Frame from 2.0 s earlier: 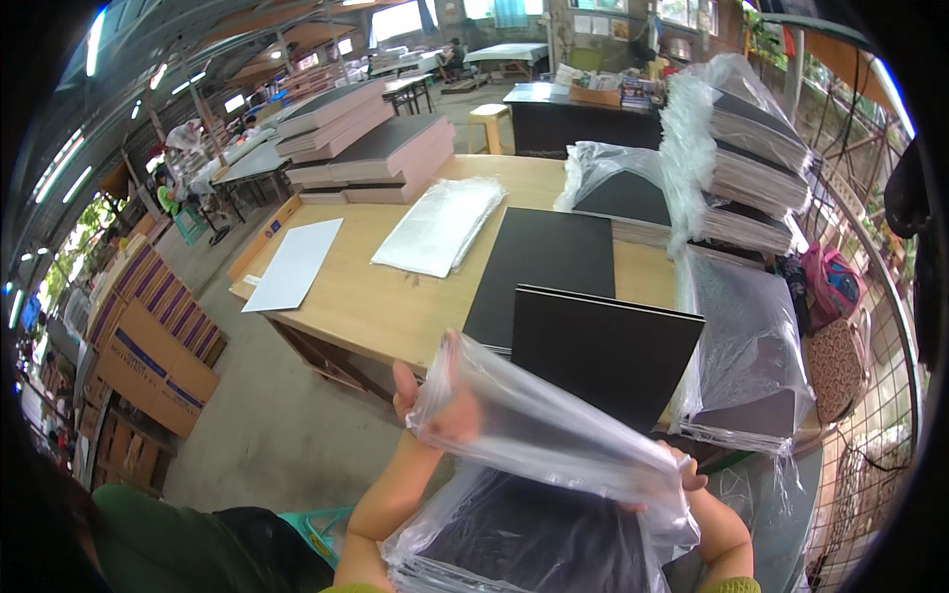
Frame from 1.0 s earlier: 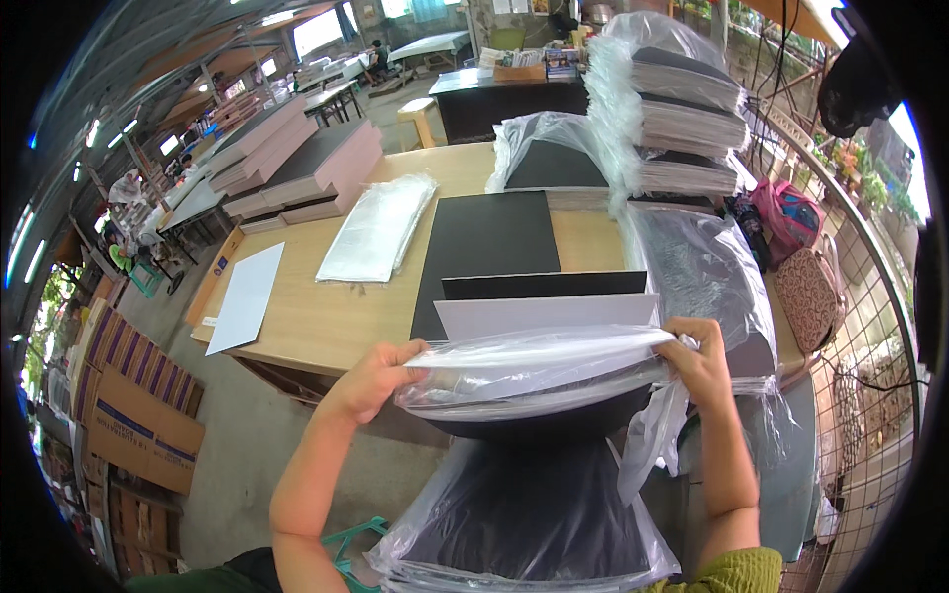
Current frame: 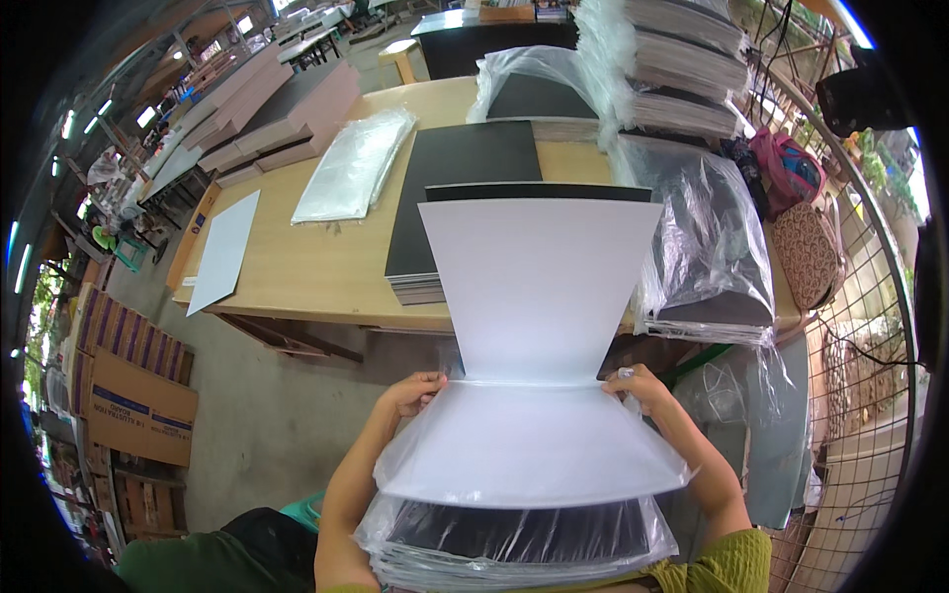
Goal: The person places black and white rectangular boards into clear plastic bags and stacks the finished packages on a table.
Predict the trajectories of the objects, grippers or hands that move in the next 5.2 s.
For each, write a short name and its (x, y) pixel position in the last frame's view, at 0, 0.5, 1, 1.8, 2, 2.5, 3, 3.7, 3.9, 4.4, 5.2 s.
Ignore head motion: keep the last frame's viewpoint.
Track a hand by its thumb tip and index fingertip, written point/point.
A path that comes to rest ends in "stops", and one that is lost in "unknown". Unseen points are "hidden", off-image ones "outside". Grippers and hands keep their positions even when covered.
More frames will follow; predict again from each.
clear plastic bag: (531, 445) (536, 445) (558, 467) (530, 459) stops
black and white board: (531, 445) (537, 448) (560, 469) (538, 466) stops
clear plastic bag: (629, 397) hidden hidden (650, 389) (656, 392) (529, 309) (522, 312) (539, 356) (548, 339) (557, 369) (509, 398)
left hand: (445, 381)/(443, 387) (460, 363)/(459, 367) (467, 385)/(477, 392) (430, 347)/(433, 331) (524, 360)/(519, 297) (441, 241)/(435, 257) (436, 265)/(430, 260) (488, 326)/(466, 313) (473, 350)/(463, 332) (446, 443)/(442, 445) (383, 399)/(426, 386)
right hand: (607, 388)/(607, 389) (603, 374)/(607, 371) (603, 375)/(603, 374) (629, 366)/(623, 347) (593, 342)/(582, 313) (550, 247)/(550, 246) (579, 274)/(574, 251) (558, 305)/(554, 303) (579, 261)/(573, 263) (578, 277)/(569, 278) (664, 427)/(635, 420)

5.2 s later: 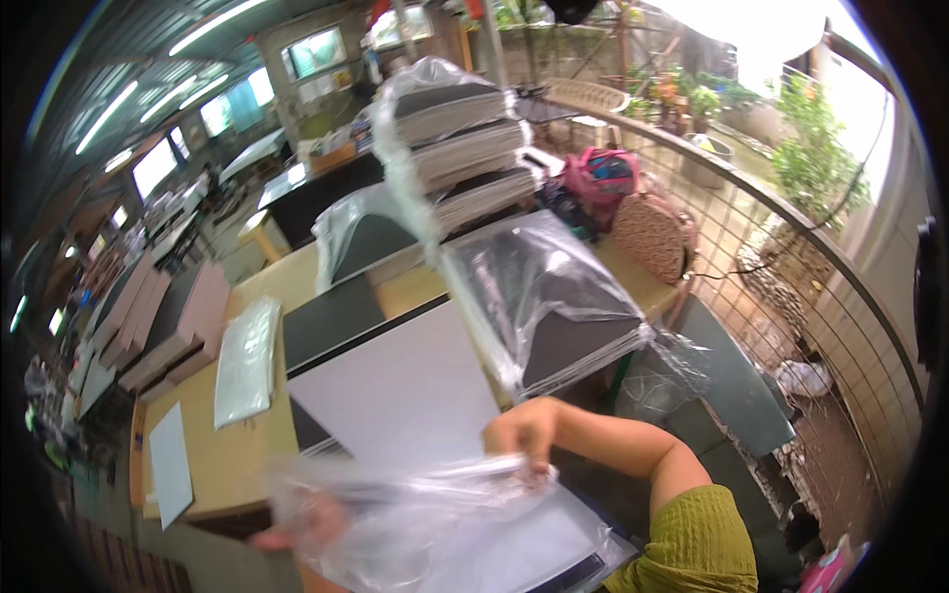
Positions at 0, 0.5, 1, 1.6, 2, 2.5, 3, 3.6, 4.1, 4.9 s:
clear plastic bag: (408, 511) (462, 476) (417, 431) (379, 390) (400, 429) (449, 469) (477, 510) (480, 504) (496, 505) (504, 511)
black and white board: (403, 393) (403, 393) (403, 393) (395, 433) (406, 452) (444, 472) (480, 508) (482, 499) (502, 501) (512, 508)
stack of bagged boards: (590, 566) (590, 566) (590, 566) (590, 566) (590, 566) (590, 566) (590, 566) (590, 566) (590, 566) (467, 573)
left hand: (325, 545)/(349, 526) (355, 518)/(380, 485) (329, 459)/(317, 452) (300, 424)/(310, 422) (325, 460)/(331, 458) (369, 484)/(375, 491) (392, 479)/(401, 492) (403, 487)/(405, 490) (401, 495)/(404, 493) (386, 501)/(368, 487)
right hand: (548, 475)/(528, 480) (596, 426)/(578, 454) (510, 396)/(507, 392) (464, 331)/(481, 336) (483, 369)/(481, 378) (516, 433)/(515, 437) (523, 420)/(520, 434) (511, 453)/(502, 436) (517, 455)/(516, 451) (530, 441)/(531, 425)

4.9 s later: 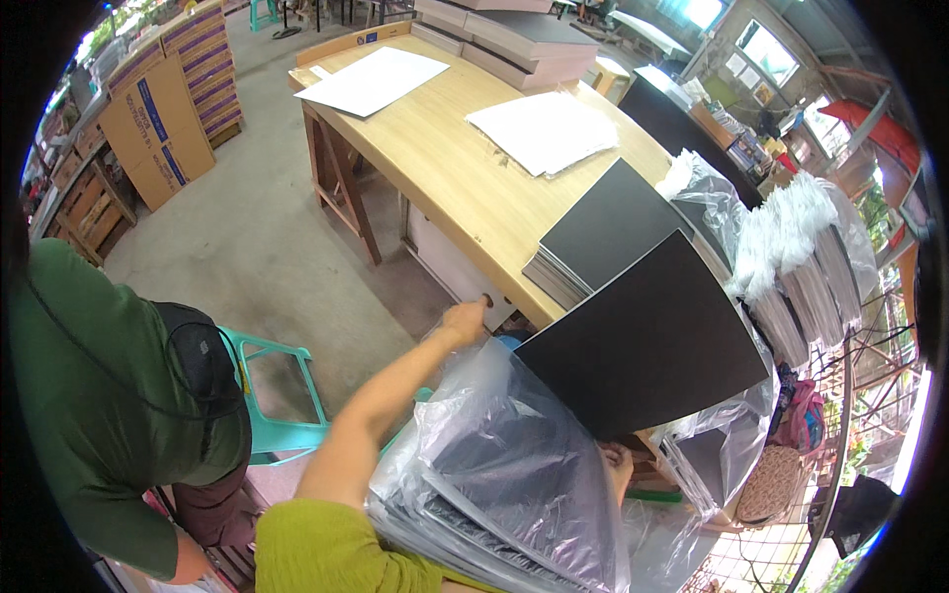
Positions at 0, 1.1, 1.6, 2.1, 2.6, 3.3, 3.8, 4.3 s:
stack of bagged boards: (501, 482) (610, 468) (591, 512) (562, 493) (537, 556) (817, 461) (792, 431) (764, 427)
left hand: (481, 330)/(487, 304) (513, 454)/(527, 396) (501, 512)/(503, 387) (478, 473)/(489, 439) (454, 459)/(463, 446) (773, 492)/(761, 472) (686, 458)/(701, 442) (678, 460)/(688, 454)
right hand: (599, 452)/(609, 444) (581, 499)/(618, 482) (584, 531)/(636, 506) (578, 507)/(589, 493) (548, 494)/(567, 476) (764, 567)/(769, 554) (793, 524)/(791, 515) (771, 495)/(768, 493)

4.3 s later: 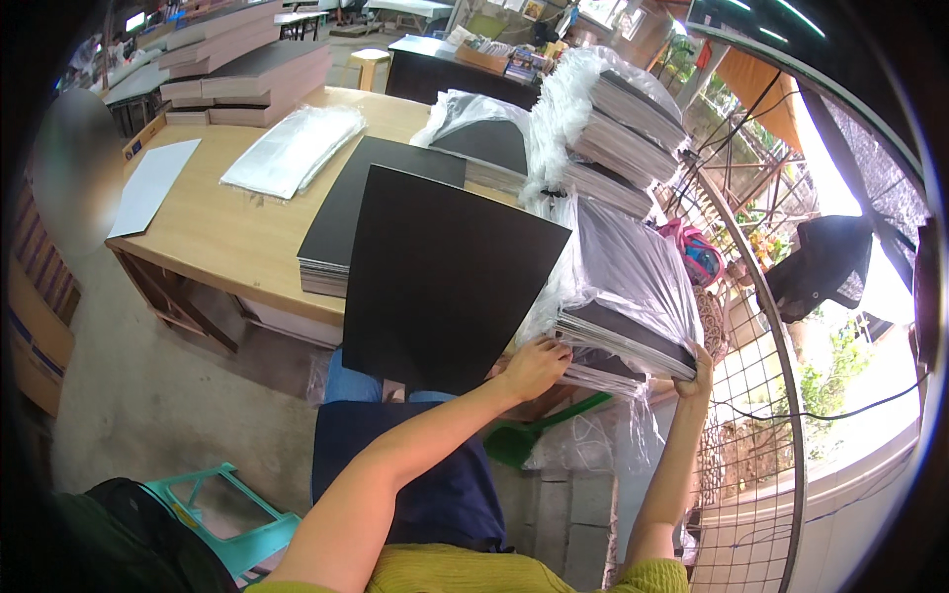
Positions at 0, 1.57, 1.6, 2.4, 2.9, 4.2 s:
black board: (445, 279) (445, 279) (445, 279) (453, 244) (425, 257) (425, 257)
stack of bagged boards: (626, 289) (604, 299) (601, 297) (592, 270) stops
small teal plastic stool: (308, 482) (308, 482) (308, 482) (308, 482) (331, 475) (221, 525)
left hand: (561, 368)/(569, 357) (529, 413)/(546, 396) (526, 418)/(543, 402) (345, 368)/(350, 352) (309, 431)/(308, 433) (247, 363)/(245, 363)
right hand: (691, 340)/(686, 341) (657, 359)/(665, 353) (662, 364)/(671, 357) (517, 305)/(531, 280) (269, 285)/(253, 253) (293, 116)/(287, 116)

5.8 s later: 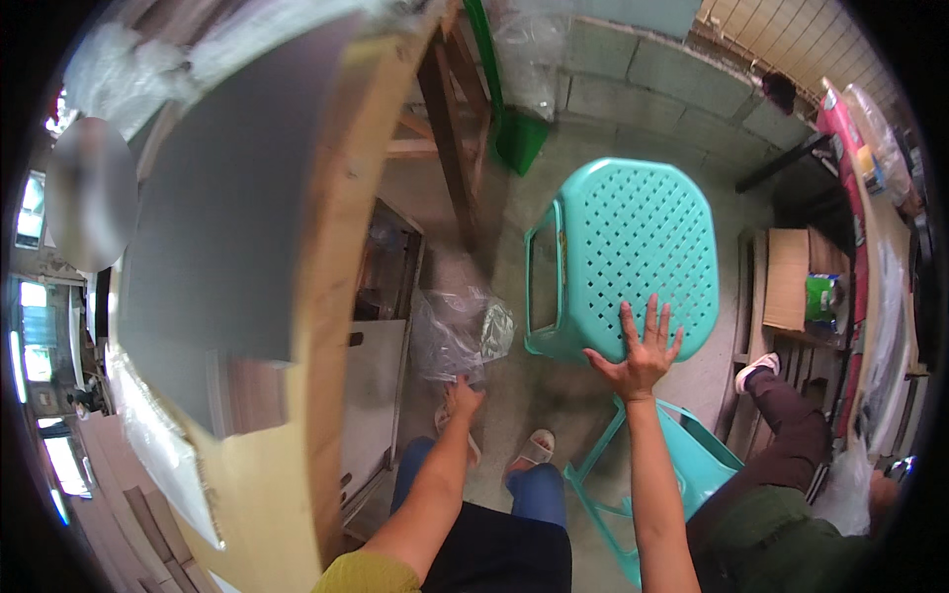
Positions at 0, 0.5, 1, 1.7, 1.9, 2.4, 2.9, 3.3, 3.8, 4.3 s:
small teal plastic stool: (652, 477) (652, 477) (652, 477) (652, 477) hidden hidden hidden hidden (604, 358) (605, 349)
crumpled clear plastic bag: (460, 334) (460, 334) (473, 334) (690, 397) (882, 153) (596, 152) hidden hidden hidden hidden
left hand: (484, 393)/(464, 377) (504, 382)/(498, 359) (498, 362)/(485, 358) (453, 570)/(405, 518) (282, 506)/(222, 480) (294, 474)/(255, 484) (272, 482)/(235, 502) (527, 427)/(533, 438) (573, 375)/(580, 361) (598, 343)/(607, 342)
right hand: (588, 350)/(628, 304) (607, 350)/(647, 314) (608, 346)/(640, 314) (732, 329)/(722, 313) (810, 123)/(802, 115) (520, 166)/(502, 161) (471, 197)/(463, 186) (486, 158)/(470, 147) (432, 256)/(430, 240) (439, 259)/(442, 244)

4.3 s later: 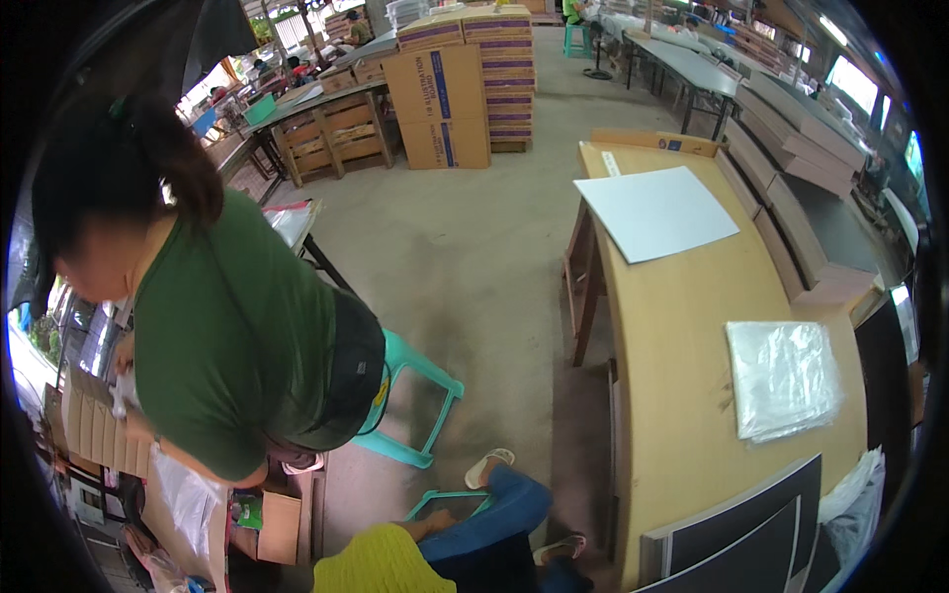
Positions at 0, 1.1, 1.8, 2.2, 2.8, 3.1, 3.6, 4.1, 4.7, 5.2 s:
black board: (749, 563) (749, 563) outside outside outside outside stops
small teal plastic stool: (449, 508) hidden hidden hidden hidden hidden hidden outside stops
left hand: (461, 526)/(452, 523) (556, 572)/(565, 564) (558, 567)/(574, 556) (541, 561)/(561, 541) (529, 532)/(530, 517) (517, 556)/(539, 531) outside/(523, 589) (471, 567)/(482, 560) outside/(526, 585) (461, 538)/(512, 507)
right hand: (581, 580)/(581, 583) outside outside outside outside outside outside outside outside outside

